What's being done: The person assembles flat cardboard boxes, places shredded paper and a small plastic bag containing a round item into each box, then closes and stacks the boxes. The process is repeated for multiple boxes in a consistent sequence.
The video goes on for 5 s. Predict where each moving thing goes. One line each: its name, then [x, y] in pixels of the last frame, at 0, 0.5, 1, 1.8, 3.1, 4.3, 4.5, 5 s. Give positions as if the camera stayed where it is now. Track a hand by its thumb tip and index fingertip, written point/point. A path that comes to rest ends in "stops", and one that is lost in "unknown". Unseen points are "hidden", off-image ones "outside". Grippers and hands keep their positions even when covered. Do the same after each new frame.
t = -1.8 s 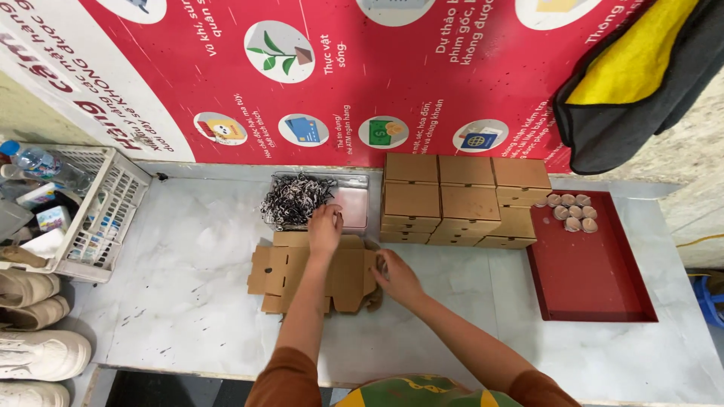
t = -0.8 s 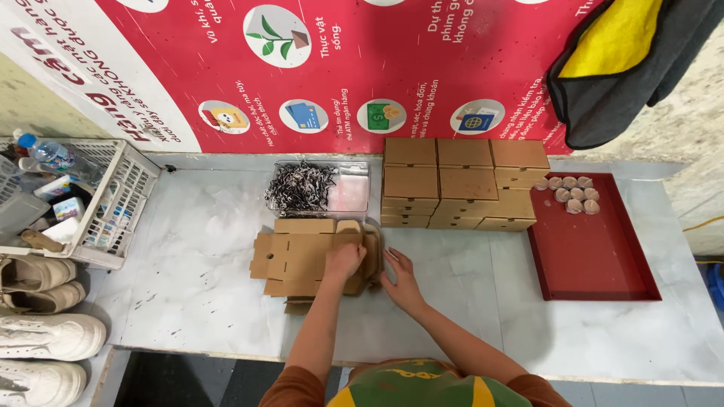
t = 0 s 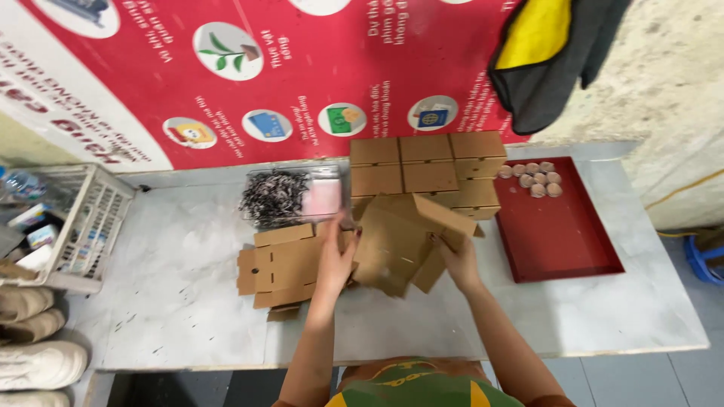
brown cardboard folding box: [402, 241] [451, 257] [458, 261] [456, 267] [451, 251] [455, 247] stops
left hand: [352, 226]/[341, 212] [415, 269]/[413, 268] [422, 283]/[428, 264] [440, 292]/[438, 251] [437, 283]/[432, 251] [340, 256]/[341, 243] [288, 225]/[287, 218] [281, 191]/[277, 194]
right hand: [435, 238]/[437, 227] [454, 272]/[468, 242] [444, 293]/[444, 256] [495, 266]/[496, 242] [474, 283]/[477, 248] [416, 266]/[418, 250] [372, 253]/[370, 240] [300, 208]/[294, 201]

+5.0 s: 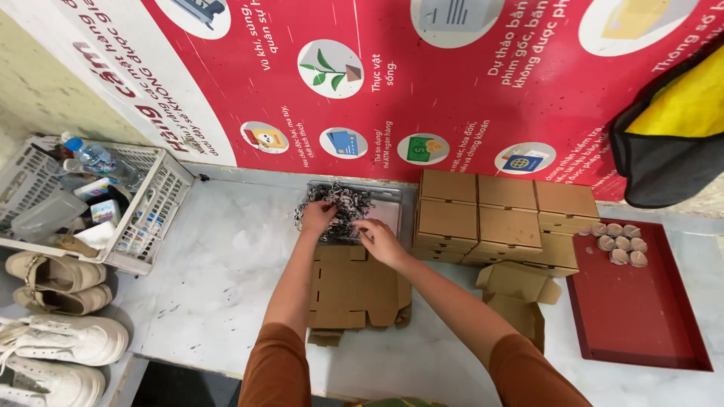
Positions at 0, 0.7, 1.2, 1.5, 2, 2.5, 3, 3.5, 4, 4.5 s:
handful of black and white shredded paper: hidden [348, 211] [349, 213] [353, 213] [389, 197] [517, 252] [532, 326] [537, 339] [533, 342] [527, 340]
left hand: [337, 207]/[331, 208] [336, 228]/[339, 215] [338, 225]/[340, 208] [342, 227]/[341, 217] [381, 228]/[369, 192] [388, 234]/[387, 217] [527, 326]/[532, 310] [513, 331]/[519, 313] [506, 326]/[507, 313] [507, 325]/[513, 318]
right hand: [360, 233]/[354, 225] [365, 210]/[365, 207] [353, 223]/[355, 195] [361, 208]/[364, 202] [407, 180]/[402, 178] [540, 235]/[526, 231] [533, 325]/[529, 309] [544, 348]/[541, 327] [558, 341]/[551, 325] [528, 340]/[525, 326]

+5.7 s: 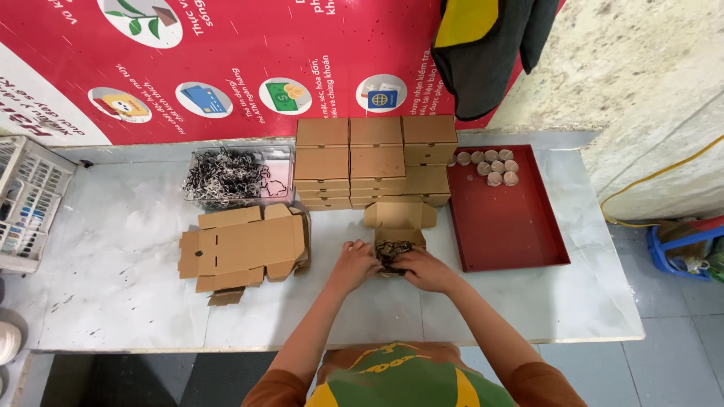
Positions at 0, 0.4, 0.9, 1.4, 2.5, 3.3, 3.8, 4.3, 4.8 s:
small clear plastic bag: hidden hidden hidden [271, 171] [274, 201] [286, 223] [349, 241] [430, 240] [441, 222]
left hand: [380, 271]/[378, 268] [372, 251]/[369, 247] [274, 191]/[283, 190] [250, 178]/[234, 164] [262, 201]/[266, 198] [290, 234]/[290, 233] [339, 247]/[341, 238] [415, 223]/[416, 222] [429, 219]/[431, 214]
right hand: [407, 273]/[394, 267] [396, 258]/[389, 252] [300, 241]/[291, 235] [265, 183]/[278, 181] [290, 203]/[284, 205] [289, 235]/[289, 219] [353, 250]/[356, 248] [446, 262]/[442, 262] [480, 202]/[494, 188]

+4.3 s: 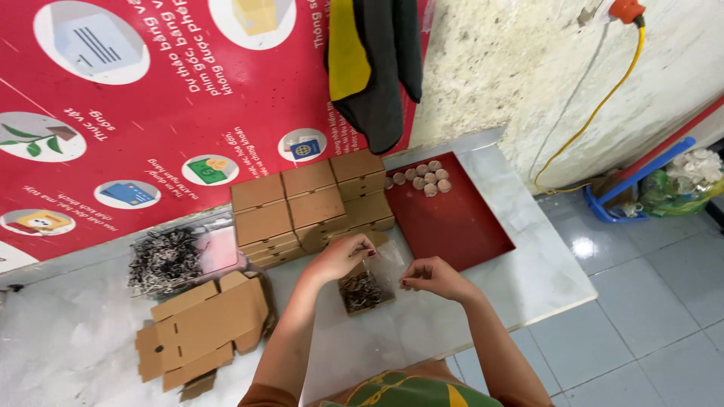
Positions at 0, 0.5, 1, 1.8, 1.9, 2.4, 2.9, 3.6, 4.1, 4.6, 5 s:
brown cardboard folding box: [363, 283] [363, 283] [363, 283] [363, 283] [363, 283] [363, 283] [363, 283] [363, 283] [360, 278] [371, 273] [374, 268]
handful of black and white shredded paper: [362, 293] [362, 293] [362, 293] [362, 293] [362, 293] [362, 293] [362, 293] [362, 293] [363, 294] [376, 290] [377, 280]
small clear plastic bag: [387, 265] [394, 243] [386, 249] [396, 250] [396, 253] [375, 254] [366, 268] [363, 287] [362, 291] [376, 287] [377, 276]
small round pinkish disc: [430, 190] [430, 190] [426, 190] [393, 243] [395, 247] [381, 260] [371, 269] [365, 286] [367, 292] [380, 286] [388, 270]
left hand: [369, 252]/[370, 251] [381, 245]/[381, 239] [374, 250]/[373, 246] [391, 265]/[395, 257] [391, 266]/[393, 260] [356, 256]/[353, 253] [344, 277]/[339, 271] [344, 294]/[336, 294] [370, 321]/[332, 281] [384, 314]/[346, 276] [396, 302]/[352, 265]
right hand: [406, 282]/[403, 283] [430, 211]/[439, 194] [420, 196]/[431, 182] [403, 247]/[389, 238] [402, 248]/[390, 245] [402, 258]/[395, 257] [396, 263]/[390, 261] [379, 279]/[387, 278] [384, 280]/[382, 266] [397, 260]/[389, 256] [396, 276]/[393, 272]

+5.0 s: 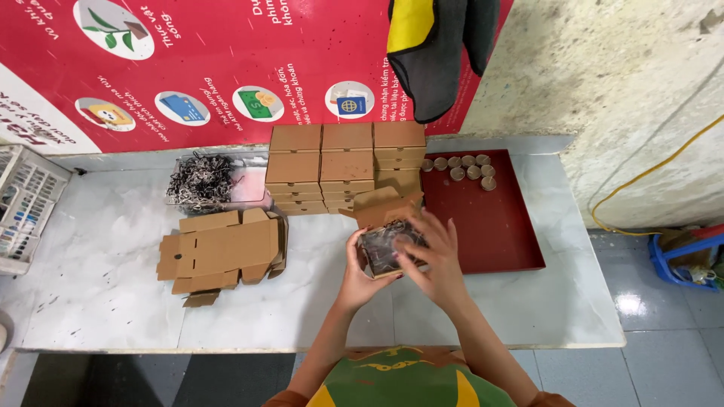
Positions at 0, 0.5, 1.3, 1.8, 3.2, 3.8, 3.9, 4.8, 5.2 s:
brown cardboard folding box: [387, 236] [396, 229] [409, 217] [408, 217] [402, 227] [400, 221] stops
handful of black and white shredded paper: [386, 249] [393, 249] [406, 243] [397, 239] [399, 234] [399, 234] [401, 235] hidden hidden
small clear plastic bag: [388, 246] [394, 246] [402, 239] [396, 236] [395, 233] hidden hidden hidden hidden
left hand: [400, 277]/[366, 228] [392, 283]/[360, 220] [393, 251]/[395, 239] [364, 229]/[361, 219] [395, 257]/[341, 199] [391, 243]/[359, 196] [393, 244]/[359, 194] [383, 233]/[357, 195] [367, 228]/[363, 199]
right hand: [404, 248]/[403, 243] [436, 229]/[422, 219] [432, 227]/[424, 217] [429, 227]/[423, 217] [447, 216]/[448, 198] [445, 216]/[438, 188] [443, 215]/[436, 190] [421, 239]/[425, 203] [435, 230]/[421, 213]

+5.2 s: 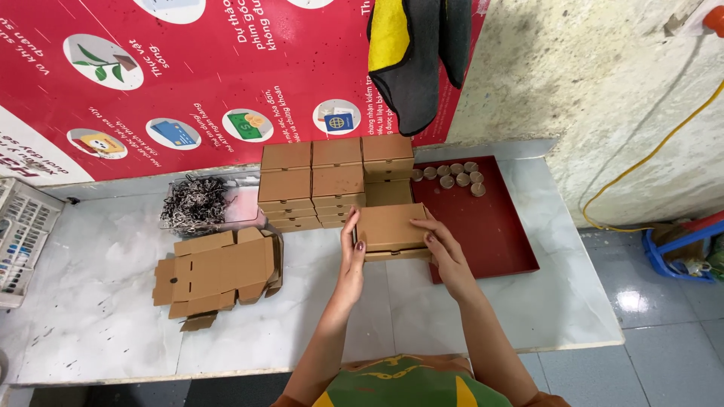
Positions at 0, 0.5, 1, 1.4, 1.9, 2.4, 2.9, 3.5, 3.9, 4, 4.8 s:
brown cardboard folding box: [393, 231] [396, 234] [405, 204] [390, 191] [387, 191] [396, 188] stops
flat brown cardboard box blank: [216, 271] [216, 271] [216, 271] [216, 271] [216, 271] [216, 271] [208, 269] [201, 230] [257, 214] [264, 207] [329, 243]
left hand: [362, 241]/[357, 213] [371, 244]/[362, 223] [375, 245]/[365, 228] [369, 231]/[360, 215] [378, 236]/[370, 222] [300, 259]/[295, 249] [267, 266]/[264, 266] [206, 249]/[206, 234] [226, 233]/[233, 225] [238, 234]/[244, 226] [317, 276]/[317, 225]
right hand: [429, 240]/[414, 224] [420, 242]/[424, 220] [421, 212]/[431, 203] [400, 203]/[414, 186] [393, 211]/[411, 185] [371, 251]/[378, 231] [278, 294]/[274, 263] [264, 242]/[266, 239] [299, 227]/[303, 220] [307, 234]/[311, 225] [384, 273]/[388, 231]

